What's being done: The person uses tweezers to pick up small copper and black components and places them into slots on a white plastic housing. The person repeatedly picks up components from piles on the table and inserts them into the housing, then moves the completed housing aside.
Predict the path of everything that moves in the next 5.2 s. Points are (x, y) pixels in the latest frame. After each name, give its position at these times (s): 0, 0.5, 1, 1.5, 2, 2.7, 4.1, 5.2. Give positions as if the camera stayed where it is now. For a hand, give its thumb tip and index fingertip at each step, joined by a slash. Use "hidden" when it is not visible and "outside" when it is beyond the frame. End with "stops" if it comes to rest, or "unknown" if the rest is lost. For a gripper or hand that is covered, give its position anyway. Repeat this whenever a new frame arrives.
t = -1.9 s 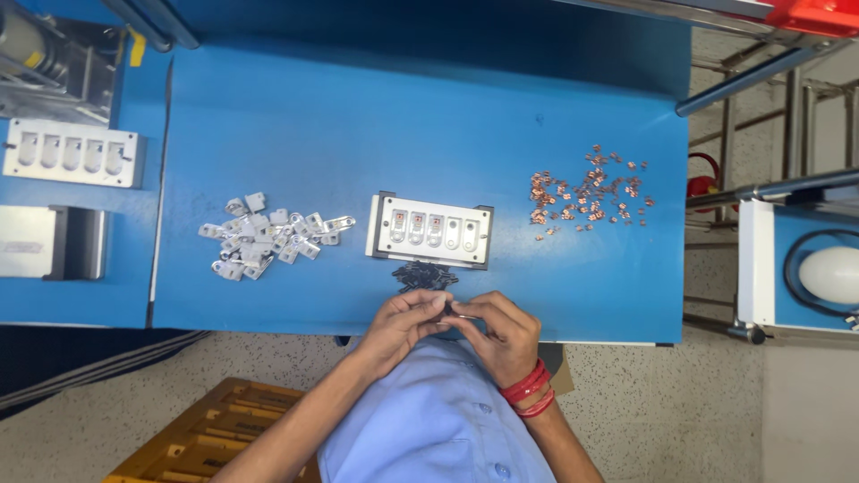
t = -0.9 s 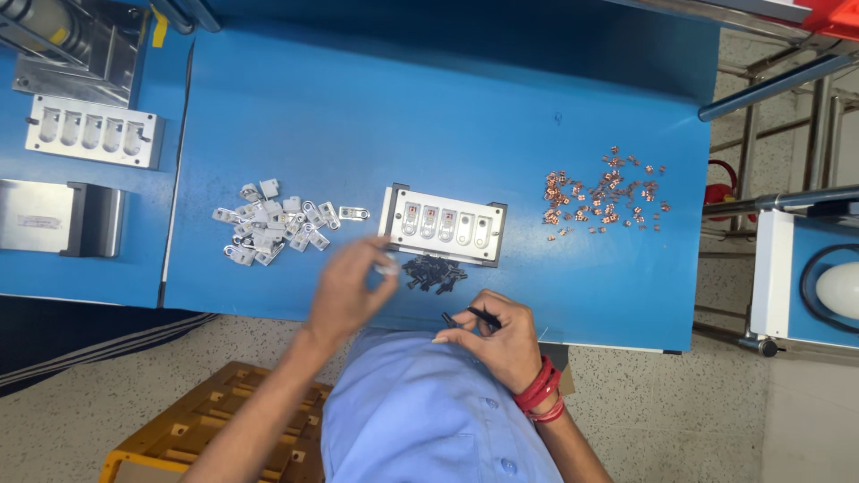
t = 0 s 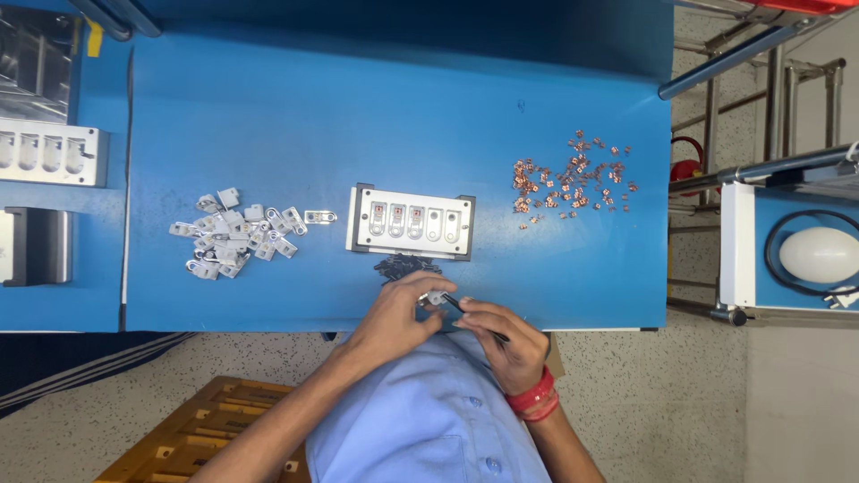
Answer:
black tweezers: (476, 319) (525, 309) (546, 300) (536, 236) (465, 318) (432, 317) (472, 322) (463, 321)
small white plastic housing: (434, 298) (439, 222) stops
small white plastic housing: (319, 216) (319, 216) (319, 216) (319, 216) (319, 216) (319, 216) (446, 310) (412, 300)
left hand: (440, 315)/(455, 287) (444, 229)/(442, 199) (440, 295)/(433, 275) (444, 295)/(436, 286) (426, 285)/(433, 283) (331, 216)/(298, 206) (440, 328)/(454, 296) (429, 307)/(434, 288)
right hand: (467, 320)/(467, 313) (516, 314)/(527, 305) (520, 295)/(526, 293) (521, 231)/(533, 227) (445, 301)/(456, 294) (409, 320)/(411, 308) (437, 325)/(451, 316) (462, 330)/(463, 320)

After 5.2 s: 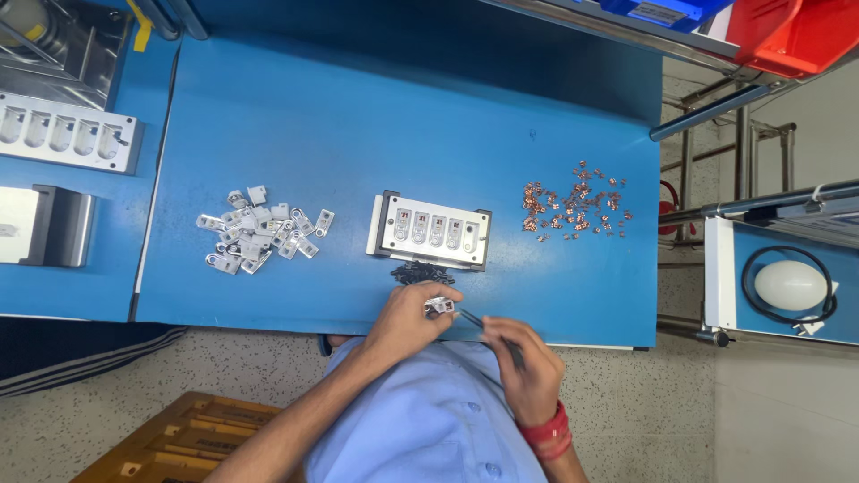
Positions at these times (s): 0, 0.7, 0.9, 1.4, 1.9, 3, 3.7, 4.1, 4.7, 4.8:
black tweezers: (486, 330) (467, 316) (489, 272) (512, 277) hidden (517, 294) (540, 302) (638, 230) (572, 255) (571, 256)
white five-slot fixture plate: (436, 231) (436, 231) (436, 231) (399, 229) outside outside hidden hidden hidden hidden
white five-slot fixture plate: (63, 133) (63, 133) (63, 133) (63, 133) (63, 133) (348, 210) (435, 229) (420, 231) stops
small white plastic housing: (454, 233) (454, 233) (454, 233) (419, 236) outside outside hidden hidden hidden hidden
small white plastic housing: (440, 306) (438, 308) (462, 263) (433, 241) outside (10, 205) hidden hidden hidden hidden
left hand: (452, 316)/(456, 298) (436, 339)/(449, 282) (426, 276)/(428, 259) (387, 241)/(383, 226) outside (365, 252)/(358, 191) (446, 267)/(488, 208) (414, 298)/(412, 271) (409, 303)/(405, 277) (408, 305)/(405, 279)
right hand: (484, 339)/(487, 328) (444, 318)/(452, 297) (460, 274)/(475, 255) (496, 271)/(504, 258) (478, 259)/(487, 252) (509, 290)/(517, 284) (534, 299)/(538, 290) (647, 242)/(651, 225) (573, 267)/(575, 252) (571, 261)/(573, 248)

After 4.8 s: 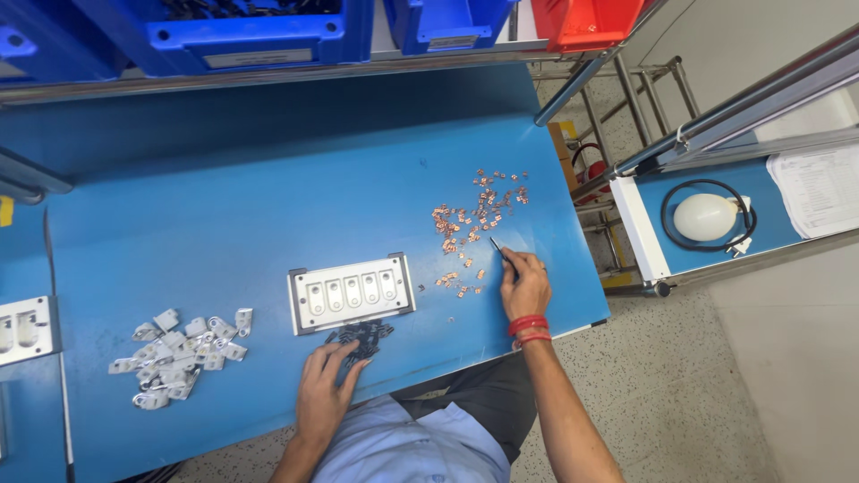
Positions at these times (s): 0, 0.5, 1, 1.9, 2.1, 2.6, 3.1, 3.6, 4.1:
black tweezers: (505, 258) (482, 283) (446, 336) (391, 393) (396, 387) (408, 362) (397, 344) (392, 367) (417, 359)
small white plastic housing: (243, 321) (243, 321) (243, 321) (243, 321) (243, 321) (245, 322) (358, 356) (367, 356) (312, 299)
left hand: (365, 365)/(354, 342) (352, 375)/(348, 356) (352, 375)/(352, 363) (379, 376)/(388, 373) (388, 369)/(398, 371) (259, 319)/(239, 315) (364, 362)/(364, 340) (370, 368)/(377, 343) (313, 301)/(299, 275)
right hand: (507, 262)/(504, 250) (486, 290)/(481, 275) (425, 336)/(432, 322) (390, 390)/(374, 373) (395, 380)/(377, 364) (383, 380)/(385, 364) (384, 352)/(383, 344) (383, 371)/(382, 361) (413, 366)/(412, 351)

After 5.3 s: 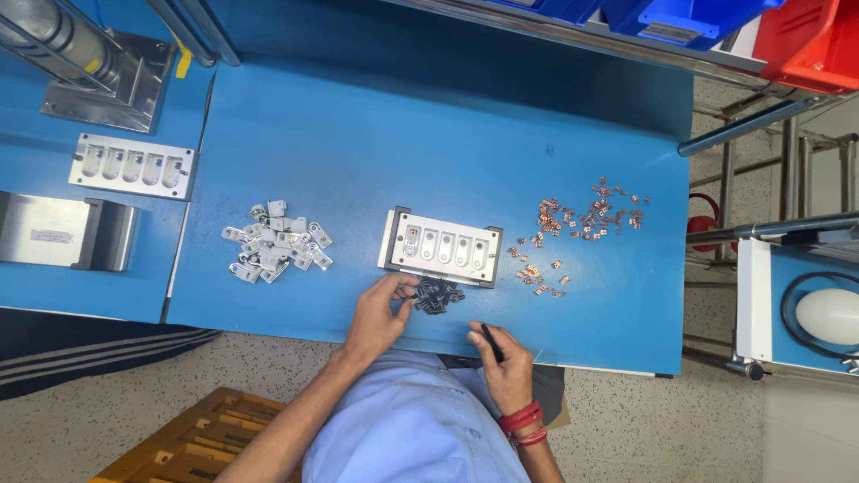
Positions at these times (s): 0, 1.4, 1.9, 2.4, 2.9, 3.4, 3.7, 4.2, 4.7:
black tweezers: (493, 343) (475, 341) (483, 318) (496, 352) (479, 348) (530, 348) (579, 338) (556, 334) (499, 353)
small white plastic housing: hidden (318, 259) (441, 324) (441, 320) (446, 321) (430, 246) stops
left hand: (410, 302)/(414, 281) (325, 271)/(321, 250) (443, 336)/(452, 313) (455, 329)/(462, 311) (447, 331)/(466, 308) (432, 257)/(429, 228) (413, 315)/(416, 296) (416, 312)/(425, 301) (458, 343)/(463, 339)
right hand: (474, 336)/(474, 323) (439, 351)/(454, 342) (444, 328)/(464, 327) (498, 361)/(499, 354) (466, 357)/(470, 346) (525, 351)/(531, 339) (571, 323)/(568, 314) (531, 322)/(536, 318) (467, 354)/(472, 348)

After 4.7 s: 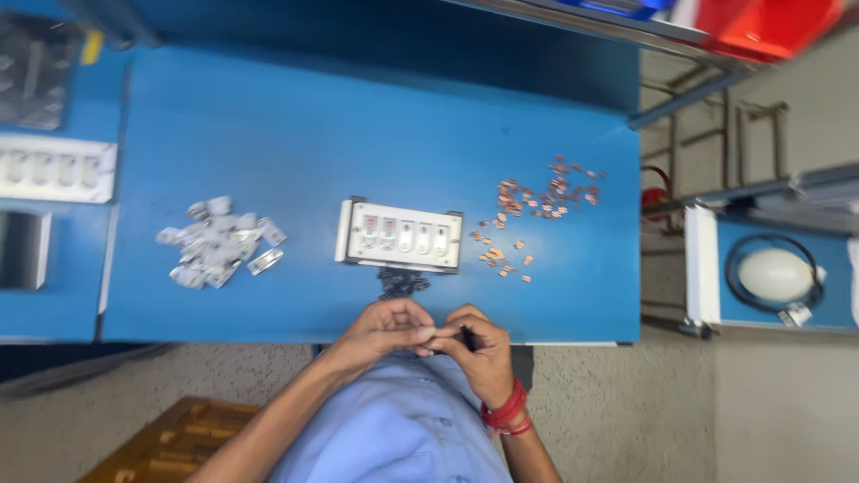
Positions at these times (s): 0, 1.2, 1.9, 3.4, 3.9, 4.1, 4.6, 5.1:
black tweezers: (467, 337) (451, 303) (449, 325) (538, 292) (478, 340) (482, 343) (516, 344) (518, 353)
small white plastic housing: hidden (414, 298) (412, 304) (403, 237) stops
small black component: hidden hidden hidden hidden (430, 328) (449, 343) (482, 369) (476, 363)
small copper contact: hidden hidden hidden hidden hidden (458, 344) (498, 367) (485, 363)
left hand: (426, 331)/(430, 327) (418, 314)/(423, 287) (415, 317)/(433, 298) (390, 291)/(390, 278) (422, 323)/(429, 325) (431, 339)/(444, 341) (464, 361)/(478, 363) (464, 358)/(473, 359)
right hand: (436, 342)/(440, 335) (420, 305)/(428, 302) (452, 330)/(452, 323) (521, 285)/(533, 277) (443, 344)/(451, 329) (447, 350)/(458, 335) (502, 384)/(495, 362) (478, 379)/(488, 353)

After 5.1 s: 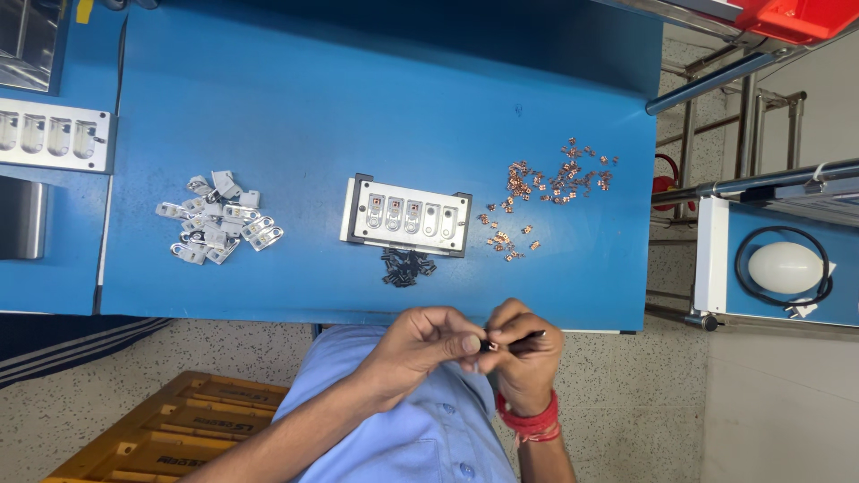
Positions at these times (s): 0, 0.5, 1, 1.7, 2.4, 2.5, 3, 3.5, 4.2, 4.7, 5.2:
black tweezers: (526, 338) (483, 339) (455, 330) (470, 302) (463, 327) (461, 324) (448, 322) (473, 320) (465, 325) stops
small white plastic housing: (258, 227) (258, 227) (258, 228) (425, 308) (416, 298) (412, 296) (402, 294) (407, 293) stops
small black component: (483, 346) (464, 321) (420, 331) (436, 307) hidden hidden hidden hidden hidden hidden hidden
left hand: (471, 340)/(480, 342) (461, 326)/(461, 322) (249, 259)/(280, 231) (432, 322)/(439, 290) (427, 307)/(437, 285) (424, 305)/(435, 279) (411, 305)/(429, 281) (423, 304)/(433, 286) stops
right hand: (485, 362)/(496, 337) (463, 331)/(472, 315) (419, 343)/(430, 324) (427, 315)/(448, 305) (463, 339)/(466, 331) (457, 334)/(457, 323) (445, 329)/(441, 317) (472, 328)/(474, 316) (462, 332)/(464, 321) (460, 333)/(460, 324) (457, 333)/(456, 323)

